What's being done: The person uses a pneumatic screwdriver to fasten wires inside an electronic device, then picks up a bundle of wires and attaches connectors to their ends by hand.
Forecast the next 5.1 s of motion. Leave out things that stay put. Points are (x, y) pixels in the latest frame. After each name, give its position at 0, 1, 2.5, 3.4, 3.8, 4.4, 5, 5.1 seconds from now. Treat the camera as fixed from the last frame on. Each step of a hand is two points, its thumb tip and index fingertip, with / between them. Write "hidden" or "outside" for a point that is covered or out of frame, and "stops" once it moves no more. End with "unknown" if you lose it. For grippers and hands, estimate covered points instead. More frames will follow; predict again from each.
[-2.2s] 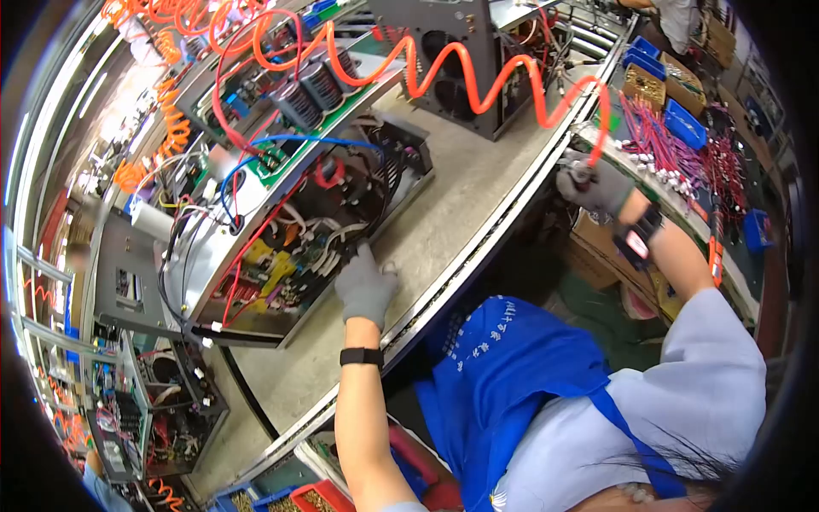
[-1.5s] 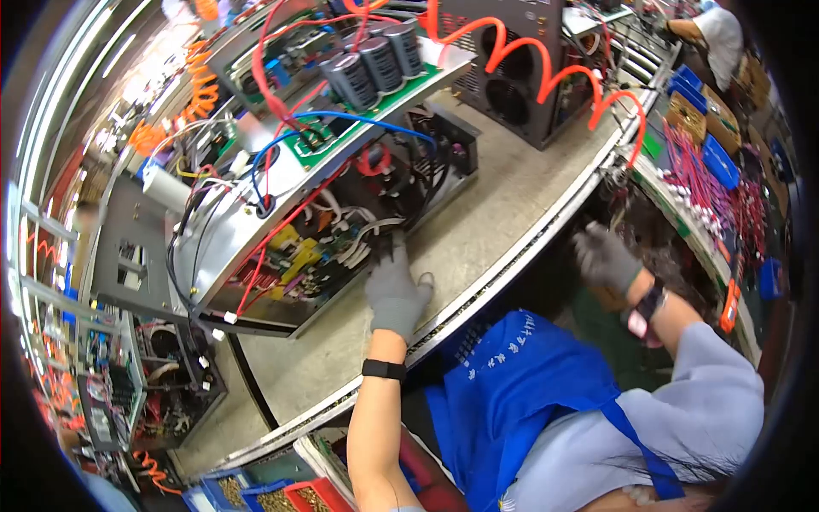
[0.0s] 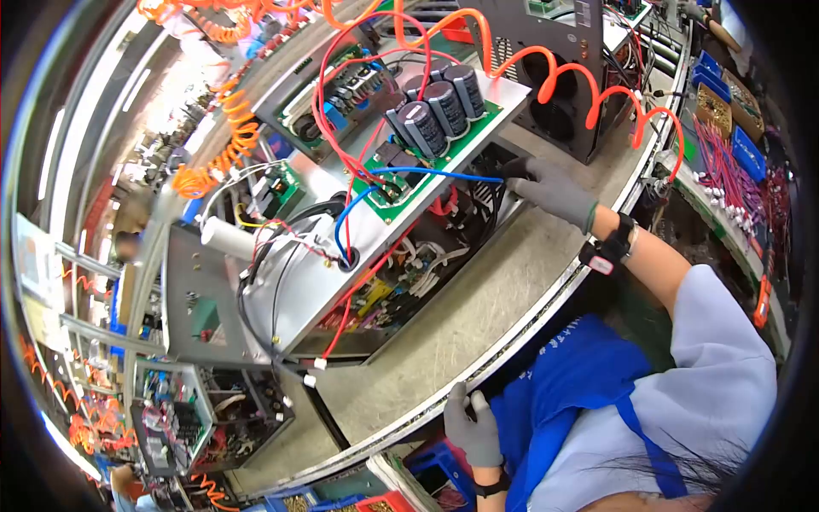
red and blue wire harness with white connector: hidden hidden hidden (732, 167) hidden (754, 141) (651, 269) (646, 281)
blue wire: (442, 173) (445, 155) (478, 280) (395, 275) (463, 265) (488, 199) stops
red wire: (322, 70) (326, 94) (487, 261) (441, 251) (516, 260) (577, 197) (449, 222) (449, 222)
red wire: (343, 64) (333, 62) (476, 266) (470, 230) (618, 223) hidden (558, 5) (558, 5)
left hand: (475, 396)/(458, 386) (386, 194)/(339, 166) (595, 374)/(589, 334) (544, 255)/(527, 263) (654, 246)/(640, 223) (693, 134)/(685, 145) (642, 279)/(634, 247) (646, 291)/(638, 253)
right hand: (517, 188)/(510, 176) (567, 150)/(561, 157) (578, 329)/(571, 320) (726, 179)/(727, 185) unknown

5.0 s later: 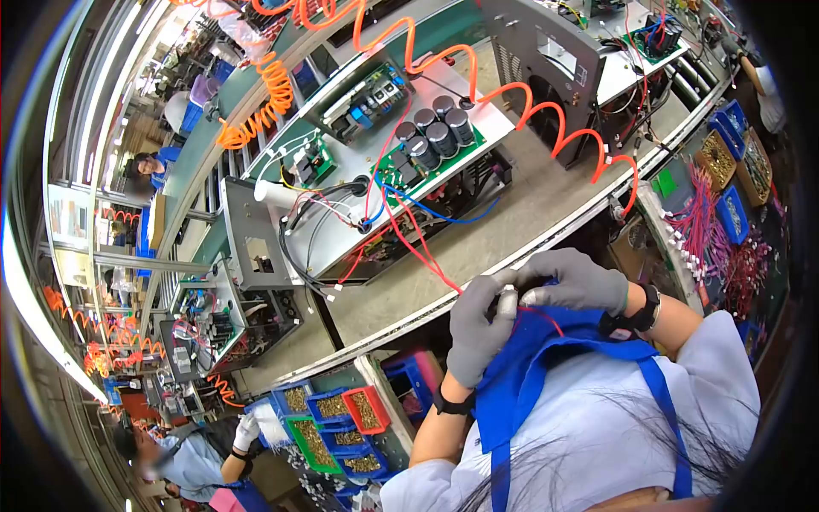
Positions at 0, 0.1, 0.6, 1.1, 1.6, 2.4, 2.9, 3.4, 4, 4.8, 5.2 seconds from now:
red and blue wire harness with white connector: (518, 292) (514, 296) (507, 296) (595, 283) (608, 274) (583, 288) (582, 272) (589, 261) (588, 275) (592, 283) (579, 271)
red wire: (420, 239) (420, 239) (413, 221) (444, 212) (543, 233) (478, 274) (461, 283) (476, 274) (462, 275) (474, 276) (475, 269)
red wire: (429, 265) (429, 265) (429, 265) (446, 219) (442, 284) stops
left hand: (511, 295)/(514, 277) (508, 302)/(511, 282) (451, 272)/(450, 268) (530, 220)/(523, 221) (613, 227)/(618, 217) (570, 258)/(561, 254) (563, 272)/(563, 277) (576, 262)/(582, 264) (573, 278)/(578, 279) (587, 292)/(591, 289) (580, 281)/(582, 286)
right hand: (528, 303)/(518, 284) (522, 304)/(513, 285) (545, 278)/(544, 271) (608, 286)/(609, 282) (642, 268)/(640, 258) (605, 293)/(607, 284) (610, 271)/(612, 261) (611, 259)/(613, 247) (621, 265)/(618, 251) (599, 268)/(592, 261) (587, 268)/(582, 263)

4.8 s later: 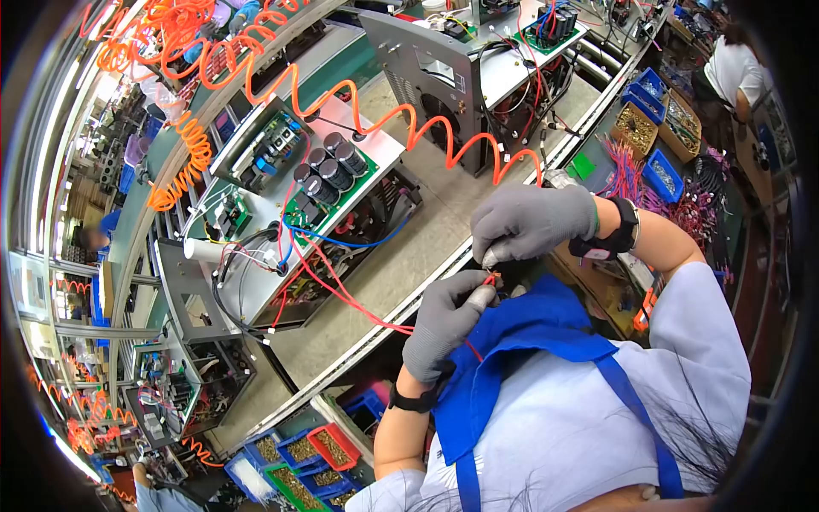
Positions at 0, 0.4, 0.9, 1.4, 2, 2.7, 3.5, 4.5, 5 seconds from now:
red and blue wire harness with white connector: (493, 279) (475, 270) (461, 333) (495, 296) (479, 271) hidden hidden (370, 350) (361, 351)
red wire: (347, 293) (350, 287) (350, 284) (342, 285) (343, 293) (344, 294) (329, 291) (306, 294) (320, 306)
left hand: (489, 289)/(496, 285) (476, 280)/(483, 284) (469, 279)/(479, 290) (484, 270)/(477, 274) (481, 276)/(481, 276) (479, 291)/(483, 290) (445, 296)/(454, 310) (241, 331)/(251, 319) (225, 347)/(229, 342)
right hand: (495, 263)/(487, 258) (483, 266)/(479, 262) (489, 264)/(466, 247) (484, 262)/(484, 262) (494, 274)/(485, 262) (492, 286)/(477, 280) (459, 293)/(452, 285) (420, 234)/(415, 241) (389, 321)/(370, 321)

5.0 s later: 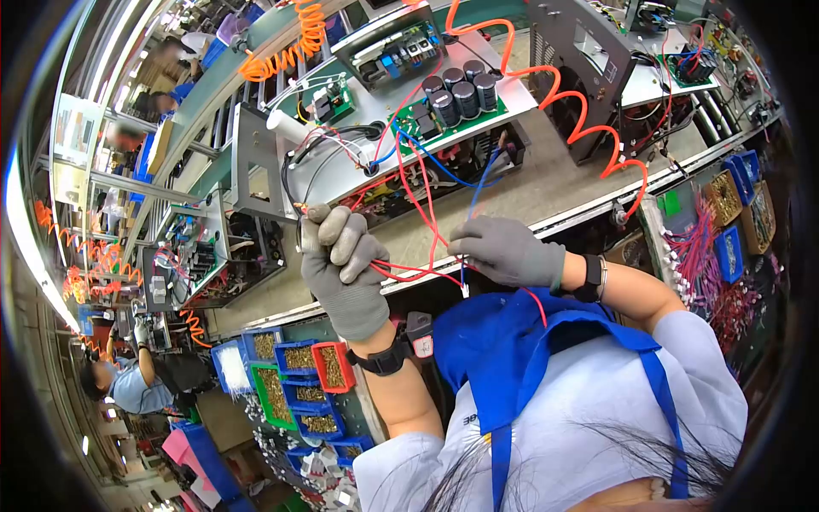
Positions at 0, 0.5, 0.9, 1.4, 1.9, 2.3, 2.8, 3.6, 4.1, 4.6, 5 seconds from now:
red and blue wire harness with white connector: (445, 276) (433, 285) (441, 282) (459, 284) (427, 257) (496, 174) (591, 268) (533, 277) (556, 274) (558, 269) (484, 275)
blue wire: (452, 177) (439, 162) (445, 177) (443, 167) (443, 167) (443, 167) (443, 167) (454, 173) (435, 180) (423, 184) (430, 189)
red wire: (431, 211) (426, 209) (428, 205) (435, 208) (421, 192) (421, 177) (439, 209) (423, 203) stops
left hand: (299, 219)/(310, 213) (296, 234)/(305, 222) (307, 225)/(317, 214) (305, 215)/(313, 205) (345, 212)/(367, 206) (465, 210)/(478, 204) (594, 235)/(594, 233) (555, 219)/(551, 208) (539, 222)/(536, 231) (517, 201)/(521, 213) (524, 208)/(525, 227)
right hand: (472, 259)/(457, 251) (459, 182)/(462, 157) (496, 232)/(483, 210) (484, 285)/(469, 274) (480, 206)/(471, 201) (488, 219)/(484, 210) (608, 267)/(609, 261) (542, 238)/(548, 237) (572, 234)/(575, 229) (569, 235)/(559, 224) (553, 226)/(549, 218)

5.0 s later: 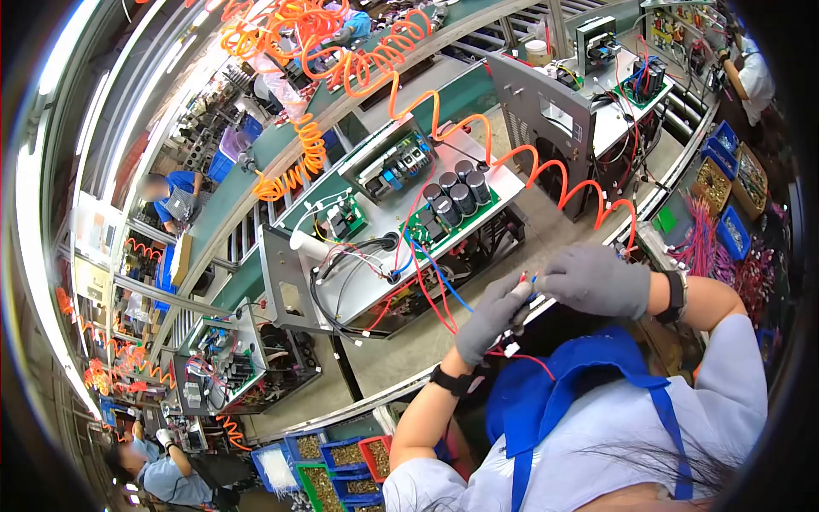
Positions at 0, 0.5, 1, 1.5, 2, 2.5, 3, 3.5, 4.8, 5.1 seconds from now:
red and blue wire harness with white connector: (508, 348) (526, 354) (517, 363) (520, 362) (529, 348) (525, 352) (534, 345) (533, 346) (520, 367) (524, 365)
blue wire: (448, 287) (450, 293) (450, 292) (454, 287) (451, 282) (449, 278) (447, 275) (443, 277) (439, 284) (435, 270)
red wire: (444, 301) (449, 302) (453, 307) (454, 299) (455, 294) (455, 293) (458, 292) (457, 294) (451, 279) (451, 269)
left hand: (529, 284)/(534, 300) (534, 283)/(532, 296) (542, 292)/(537, 301) (547, 297)/(544, 307) (544, 294)/(541, 304) (541, 303)/(548, 307) (534, 301)/(537, 302) (533, 300)/(533, 304) (524, 303)/(518, 314) (514, 300)/(519, 308)
right hand: (556, 293)/(551, 287) (564, 285)/(566, 279) (576, 269)/(579, 261) (565, 284)/(559, 279) (561, 276)/(552, 272) (554, 280)/(545, 276) (548, 288)/(541, 284) (551, 299)/(535, 278) (531, 286)/(532, 290) (528, 296)/(520, 282)

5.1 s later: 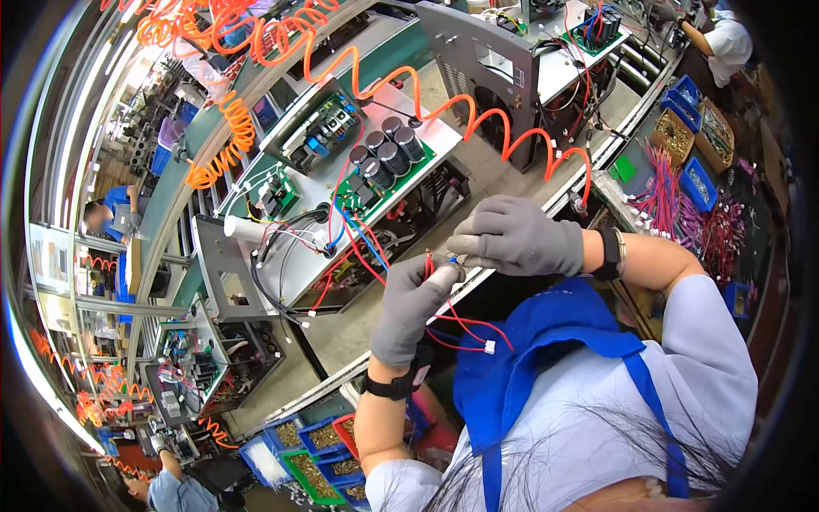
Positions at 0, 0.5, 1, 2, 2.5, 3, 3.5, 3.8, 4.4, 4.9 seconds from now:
red and blue wire harness with white connector: (472, 342) (466, 341) (465, 342) (543, 281) (533, 308) (493, 247) (490, 280) (495, 266) (495, 275) (499, 285)
blue wire: (366, 241) (370, 242) (366, 235) (393, 261) (396, 253) (391, 250) (388, 255) (388, 259) (389, 250) (392, 244)
red wire: (376, 241) (384, 242) (394, 259) (383, 251) (387, 263) (384, 261) (380, 267) (379, 268) (384, 260) (389, 254)
red wire: (375, 273) (375, 273) (418, 292) (429, 273) (423, 264) (409, 270) (403, 281) (405, 273) (426, 255) (436, 246)
left hand: (452, 269)/(460, 277) (413, 263)/(424, 277) (345, 274)/(376, 268) (500, 248)/(501, 253) (512, 259)/(516, 279) (483, 237)/(487, 254) (488, 249)/(489, 269) (484, 254)/(485, 272) (492, 250)/(490, 272) (495, 263)/(492, 273)
right hand: (468, 263)/(457, 248) (463, 287)/(442, 281) (468, 317)/(450, 320) (554, 251)/(550, 237) (528, 280)/(532, 267) (509, 292)/(502, 282) (518, 269)/(510, 259) (533, 254)/(524, 244) (529, 250)/(521, 241) (518, 253)/(510, 245)

